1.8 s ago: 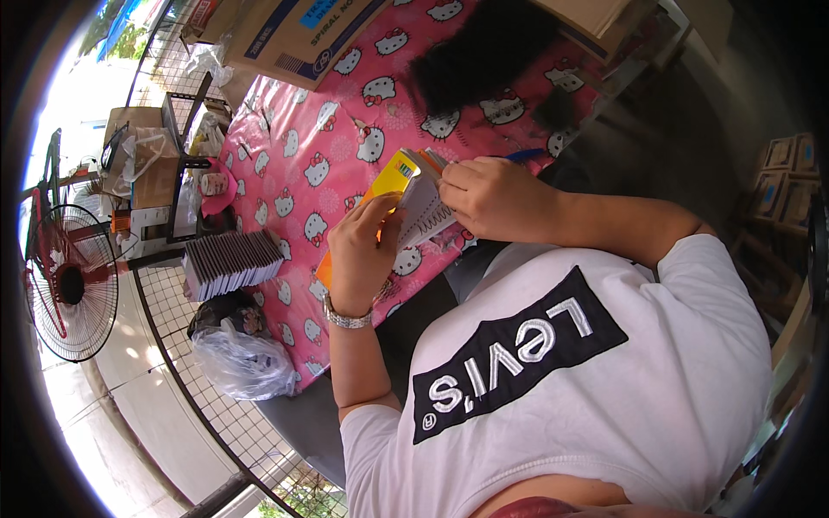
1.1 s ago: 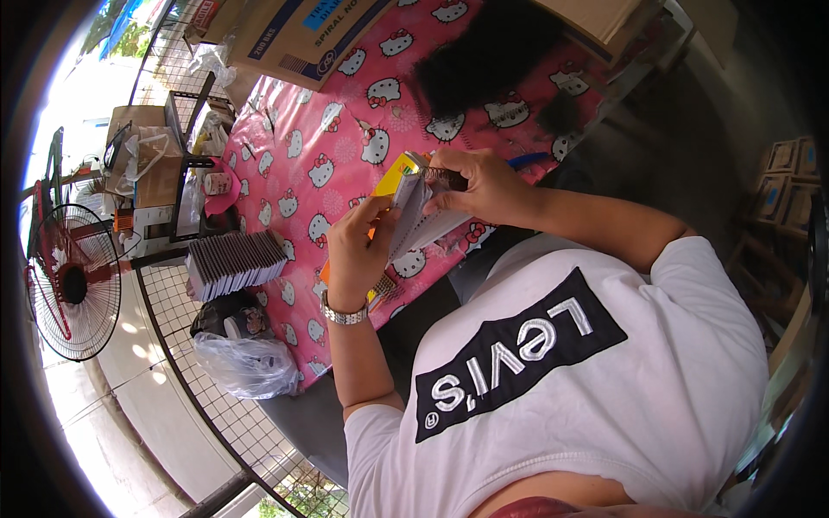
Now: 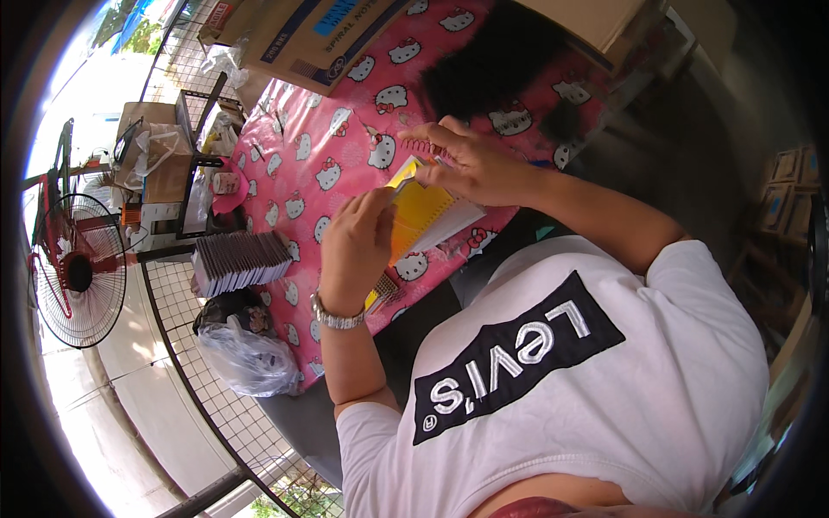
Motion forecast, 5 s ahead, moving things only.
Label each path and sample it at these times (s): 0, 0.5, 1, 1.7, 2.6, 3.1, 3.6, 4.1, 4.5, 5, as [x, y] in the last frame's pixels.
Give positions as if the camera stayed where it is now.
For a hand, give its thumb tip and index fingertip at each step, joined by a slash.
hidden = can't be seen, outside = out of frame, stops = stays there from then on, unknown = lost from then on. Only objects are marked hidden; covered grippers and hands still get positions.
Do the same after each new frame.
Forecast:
yellow-orange notebook: [391, 197] [399, 186] [420, 172] [402, 210] [389, 203] [388, 198] [391, 197] [380, 184] [386, 187] [382, 192]
black spiral coil: [425, 148] [440, 169] [447, 187] [455, 207] [443, 181] [416, 185] [418, 184] [374, 163] [378, 169] [380, 177]
dark green rubber pad: [562, 122] [562, 122] [562, 122] [540, 115] [416, 155] [399, 167] [383, 162] [562, 96] [563, 105] [563, 105]
blue-handled pliers: [523, 168] [523, 168] [523, 168] [523, 168] [523, 168] [523, 168] [523, 168] [523, 168] [500, 182] [370, 254]
left hand: [390, 210]/[392, 190] [397, 189]/[396, 176] [412, 190]/[410, 169] [405, 213]/[396, 198] [389, 205]/[377, 192] [382, 204]/[371, 192] [385, 201]/[372, 187] [353, 210]/[349, 202] [363, 213]/[354, 204] [363, 217]/[353, 207]
right hand: [431, 181]/[409, 146] [446, 158]/[423, 157] [437, 167]/[428, 150] [545, 143]/[548, 123] [448, 150]/[415, 159] [429, 155]/[401, 155] [402, 160]/[382, 165] [558, 108]/[562, 97] [521, 192]/[512, 161] [431, 252]/[401, 214]

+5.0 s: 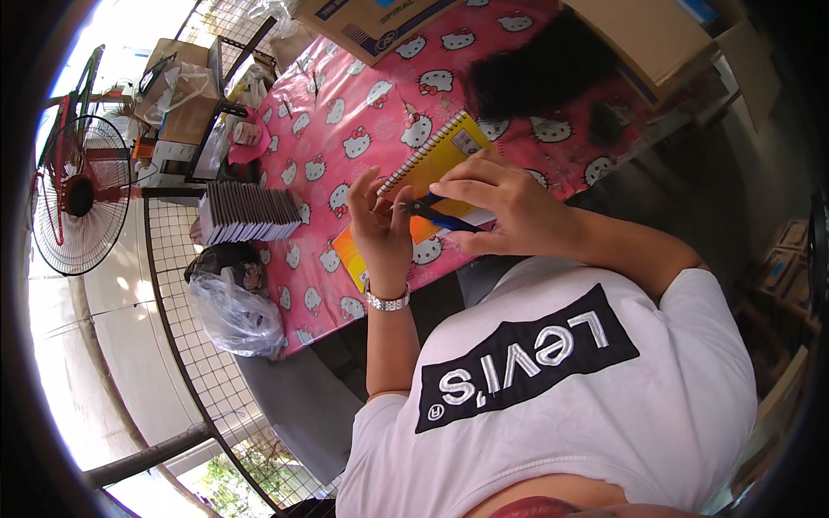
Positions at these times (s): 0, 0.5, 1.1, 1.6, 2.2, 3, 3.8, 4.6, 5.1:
yellow-orange notebook: [437, 162] [430, 164] [346, 198] [356, 256] [374, 231] stops
yellow-orange notebook: [434, 218] [434, 218] [434, 218] [434, 218] [449, 177] [456, 174] [444, 173] stops
black spiral coil: [421, 152] [427, 152] [320, 204] hidden hidden hidden hidden hidden hidden
black spiral coil: hidden hidden hidden hidden hidden [516, 153] [495, 175] [506, 165] [475, 203]
blue-handled pliers: [440, 212] [427, 216] [480, 173] [549, 183] stops
left hand: [396, 188]/[387, 176] [398, 199]/[392, 185] [334, 240]/[327, 231] [355, 281]/[347, 279] [454, 219]/[457, 192] [447, 207]/[457, 185] [434, 191]/[437, 170] [441, 187]/[442, 162] [436, 180]/[431, 162]
right hand: [461, 236]/[441, 190] [444, 237]/[428, 193] [481, 197]/[468, 157] [539, 136]/[533, 121] [526, 94]/[518, 87] [508, 141]/[494, 142] [492, 188]/[476, 170] [489, 176]/[475, 151] [463, 204]/[461, 138]

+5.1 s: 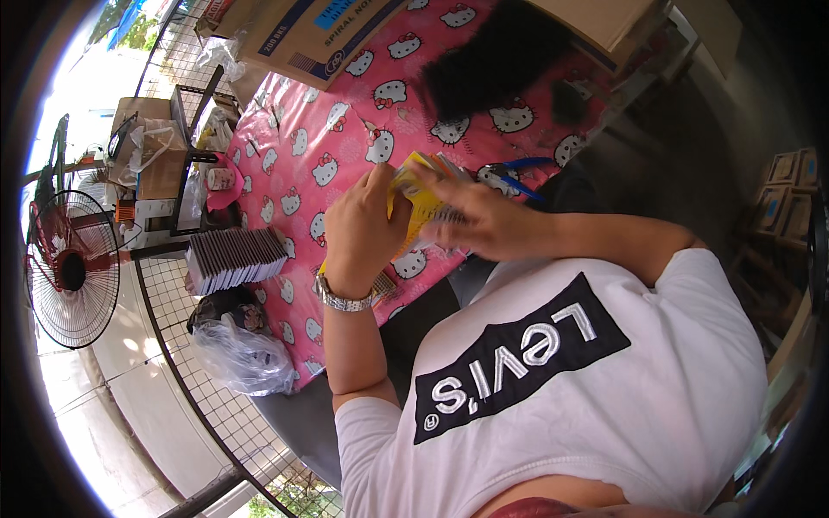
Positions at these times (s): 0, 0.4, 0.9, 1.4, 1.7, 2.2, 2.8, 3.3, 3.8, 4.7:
yellow-orange notebook: [399, 192] [403, 188] [405, 190] [406, 199] [399, 199] [407, 199] [402, 195] [405, 189] [415, 163] [399, 195]
black spiral coil: [440, 216] [442, 167] [441, 177] [452, 191] [449, 186] [449, 182] [419, 177] [412, 177] [407, 140] [376, 189]
dark green rubber pad: [569, 102] [569, 102] [569, 102] [562, 106] [458, 107] [434, 154] [404, 152] [395, 162] [540, 92] hidden
left hand: [400, 199]/[392, 182] [409, 192]/[409, 176] [409, 189]/[406, 172] [423, 206]/[419, 187] [405, 202]/[392, 185] [415, 196]/[399, 180] [392, 201]/[378, 195] [393, 195]/[378, 185] [379, 194]/[373, 185] [380, 203]/[369, 196]
right hand: [428, 220]/[414, 153] [450, 159]/[422, 157] [449, 179]/[417, 162] [554, 117]/[555, 98] [479, 125]/[443, 112] [456, 177]/[423, 167] [407, 144]/[371, 155] [416, 170]/[406, 160] [534, 111]/[541, 89] [384, 172]/[383, 167]

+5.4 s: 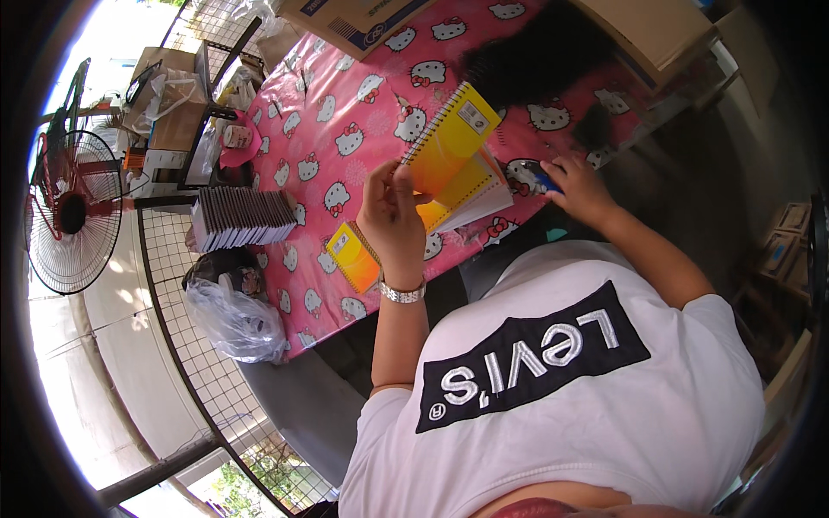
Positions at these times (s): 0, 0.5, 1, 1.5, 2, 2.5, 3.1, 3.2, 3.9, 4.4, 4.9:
yellow-orange notebook: [448, 142] [462, 133] [359, 175] [358, 255] [366, 248] stops
yellow-orange notebook: [456, 190] [456, 190] [456, 190] [456, 190] [456, 190] [464, 155] [453, 164] [447, 161] [436, 169] [465, 158] [477, 153]
black spiral coil: [433, 124] [431, 130] [354, 176] hidden hidden hidden hidden hidden hidden hidden hidden
black spiral coil: hidden hidden hidden hidden hidden [498, 131] [465, 127] [466, 129] [471, 147] [475, 163] [482, 149]
blue-handled pliers: [544, 179] [453, 190] [501, 156] [570, 168] stops
left hand: [404, 171]/[402, 164] [404, 182]/[398, 165] [320, 219]/[311, 207] [342, 239]/[318, 231] [368, 207]/[346, 191] [455, 201]/[454, 184] [441, 194]/[441, 177] [427, 186]/[424, 169] [418, 196]/[409, 185] [431, 174]/[435, 153] [451, 164]/[445, 145]
right hand: [550, 195]/[546, 164] [469, 220]/[443, 165] [506, 185]/[490, 136] [497, 73]/[504, 61] [516, 53]/[515, 45] [518, 135]/[492, 124] [474, 135]/[452, 128] [466, 132]/[447, 130] [458, 141]/[437, 133] [488, 170]/[473, 123] [495, 139]/[476, 125]

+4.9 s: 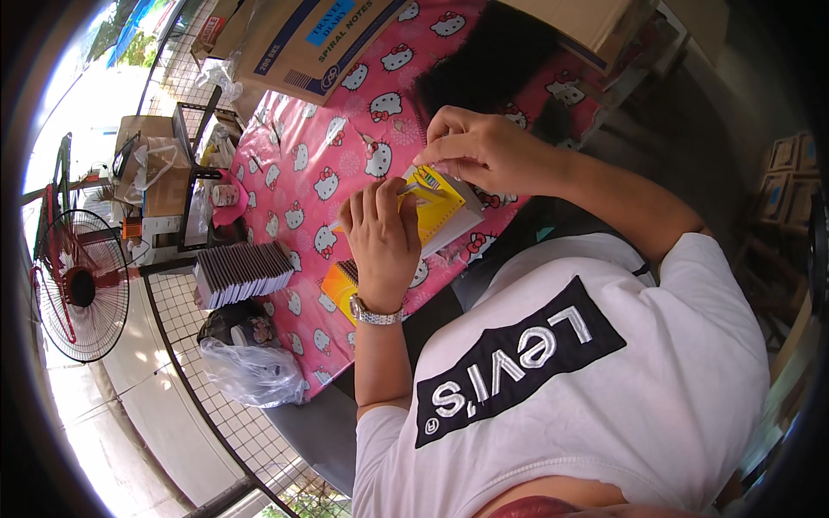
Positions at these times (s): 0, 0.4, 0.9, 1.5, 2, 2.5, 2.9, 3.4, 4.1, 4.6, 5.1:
yellow-orange notebook: [402, 198] [401, 203] [409, 208] [409, 206] [404, 210] [396, 214] [395, 184] [383, 191] [359, 204] [336, 298] [329, 286]
black spiral coil: [431, 179] [432, 185] [440, 198] [458, 192] [445, 188] [416, 199] [383, 171] [386, 169] [378, 177] [330, 309] hidden
dark green rubber pad: [553, 123] [553, 123] [516, 130] [435, 152] [414, 175] [367, 181] [562, 106] stops
blue-handled pliers: [524, 174] [524, 174] [524, 174] [524, 174] [524, 174] [524, 174] [524, 174] [521, 163] [409, 248] [529, 161] [529, 161]
left hand: [409, 197]/[399, 181] [410, 201]/[401, 187] [415, 211]/[412, 193] [427, 204]/[406, 189] [430, 204]/[401, 187] [386, 214]/[371, 201] [368, 209]/[365, 199] [369, 214]/[363, 203] [365, 235]/[356, 220] [345, 324]/[338, 322] [362, 263]/[340, 258]
right hand: [443, 165]/[421, 158] [448, 182]/[427, 177] [506, 130]/[504, 109] [444, 164]/[427, 164] [436, 184]/[411, 176] [385, 181]/[368, 181] [560, 118]/[560, 89] [527, 177]/[517, 144] [417, 259]/[393, 239] [486, 125]/[483, 103] [461, 81]/[462, 71]

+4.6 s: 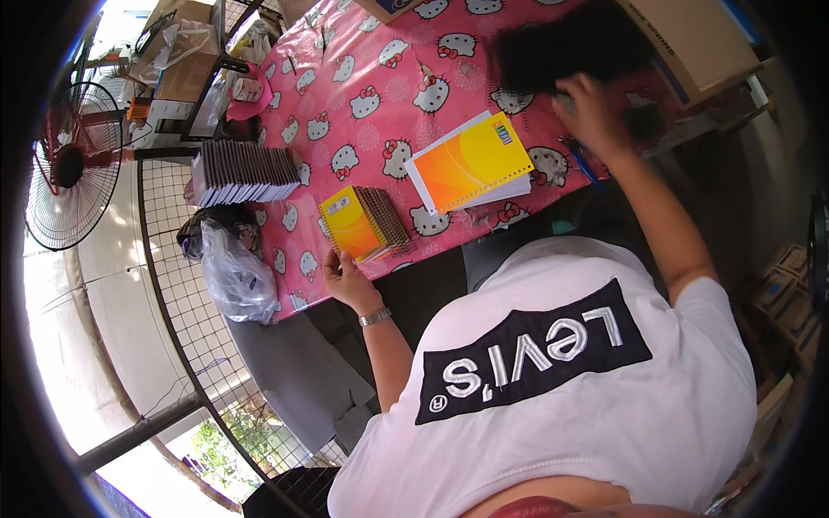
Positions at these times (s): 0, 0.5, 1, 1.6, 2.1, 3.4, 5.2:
yellow-orange notebook: [350, 224] [393, 212] stops
yellow-orange notebook: [470, 162] [470, 162] [500, 144] [502, 143] [495, 147] [505, 154] [493, 163]
black spiral coil: hidden hidden hidden [526, 161] [515, 137] [525, 143] [526, 169]
dark green rubber pad: [642, 122] [642, 122] [642, 122] [642, 122] [642, 122] [642, 122] [506, 100]
left hand: [341, 253]/[333, 249] [390, 194]/[367, 182] [477, 186]/[467, 150] [472, 175]/[466, 145] [466, 179]/[461, 141] [503, 147]/[471, 144] [480, 163]/[465, 144]
right hand: [557, 102]/[562, 81] [543, 52]/[547, 43] [580, 63]/[576, 39] [536, 156]/[518, 145] [496, 144]/[491, 122] [528, 137]/[509, 122] [519, 126]/[494, 113]

